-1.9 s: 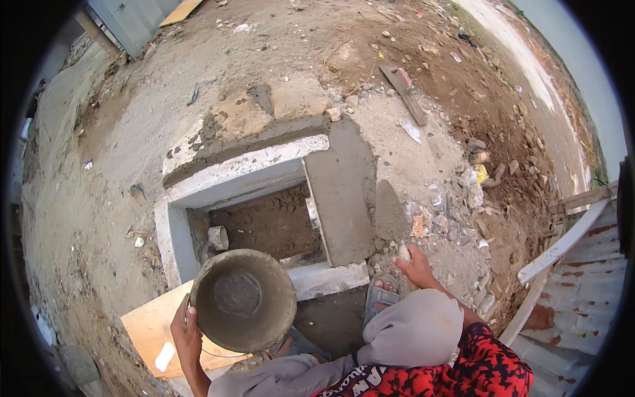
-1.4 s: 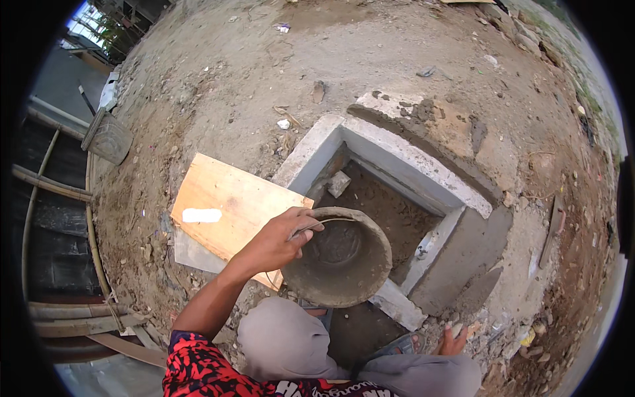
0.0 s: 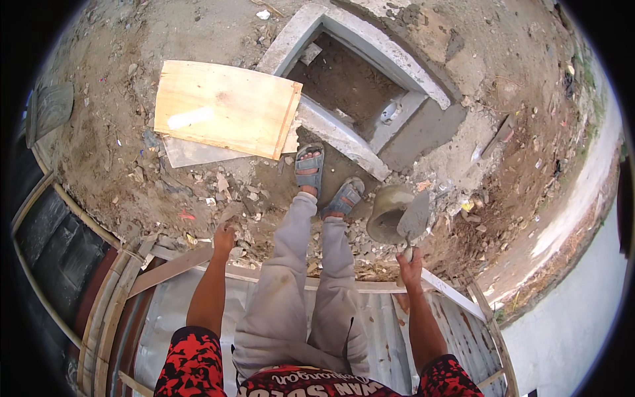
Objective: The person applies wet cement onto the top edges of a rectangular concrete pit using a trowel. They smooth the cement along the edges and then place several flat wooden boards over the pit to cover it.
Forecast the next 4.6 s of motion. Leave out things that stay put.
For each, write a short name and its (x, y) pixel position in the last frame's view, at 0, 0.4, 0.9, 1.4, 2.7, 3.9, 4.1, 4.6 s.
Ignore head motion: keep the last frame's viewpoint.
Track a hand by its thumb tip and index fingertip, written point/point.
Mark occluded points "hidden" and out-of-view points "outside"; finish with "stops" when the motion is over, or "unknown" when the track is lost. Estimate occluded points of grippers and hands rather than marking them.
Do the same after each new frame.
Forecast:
wooden-handled trowel: (413, 224) (417, 226) (397, 256) hidden (392, 242) stops
yellow plywood board with white patch: (227, 107) (227, 107) (227, 107) (227, 107) (254, 116) (369, 82) stops
left hand: (232, 227)/(233, 226) (241, 254)/(240, 250) (242, 247)/(239, 241) (225, 173)/(226, 173) (211, 147)/(213, 141) (344, 95)/(334, 89) (342, 94)/(334, 89) (342, 96)/(340, 94)
right hand: (400, 255)/(406, 249) (406, 247)/(414, 242) (389, 271)/(390, 272) (365, 215)/(367, 209) (303, 187)/(302, 184) (329, 276)/(330, 272) stops

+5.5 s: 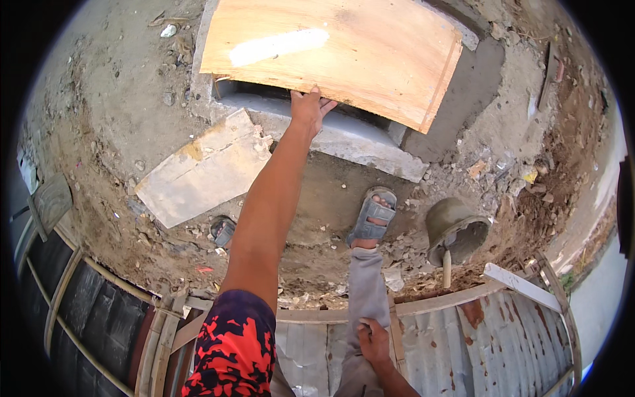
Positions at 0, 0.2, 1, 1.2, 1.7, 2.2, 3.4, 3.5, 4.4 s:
yellow plywood board with white patch: (332, 54) (332, 54) (318, 55) stops
grey board with jagged end: (205, 169) (205, 169) (205, 169) (205, 169) (198, 178) (202, 189) (314, 105) stops
left hand: (319, 88)/(294, 91) (322, 88)/(295, 92) (289, 146)/(292, 144) (224, 211)/(227, 208) (199, 211)/(210, 209) (198, 224)/(198, 220) (285, 129)/(283, 131) stops
right hand: (360, 327)/(362, 321) (361, 328)/(362, 322) (357, 324)/(360, 318) (330, 263)/(332, 256) (273, 162)/(288, 148) (311, 185)/(311, 183) (420, 148)/(434, 144) (419, 149)/(434, 145) (416, 144)/(431, 137)

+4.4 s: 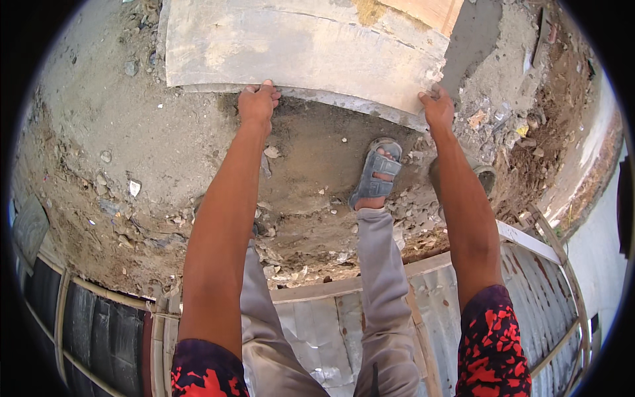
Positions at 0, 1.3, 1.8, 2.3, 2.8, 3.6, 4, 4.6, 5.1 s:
grey board with jagged end: (306, 48) (303, 41) (303, 41) (303, 41) (296, 30) (283, 43) (286, 49) (276, 52) (276, 50)
left hand: (268, 81)/(267, 86) (277, 117)/(271, 116) (260, 304)/(248, 283) (263, 315)/(255, 299) stops
right hand: (417, 93)/(430, 86) (421, 112)/(437, 100) (378, 249)/(385, 231) (346, 99)/(352, 72) (320, 53)/(317, 23) (321, 28)/outside (324, 30)/outside (288, 98)/(266, 68) (267, 86)/(237, 63)

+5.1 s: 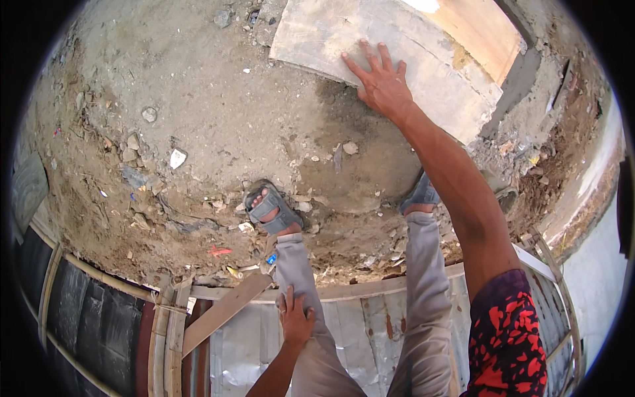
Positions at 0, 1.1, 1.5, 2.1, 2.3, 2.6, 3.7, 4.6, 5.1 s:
grey board with jagged end: (387, 57) (399, 58) (401, 58) (407, 54) (394, 58) (403, 56) (405, 58) stops
right hand: (362, 85)/(343, 55) (358, 78)/(343, 52) (456, 129)/(474, 133) (460, 132)/(464, 129) (456, 134)/(464, 132) (459, 133)/(468, 128) (465, 141)/(469, 135) (454, 204)/(464, 199) (445, 235)/(451, 218)

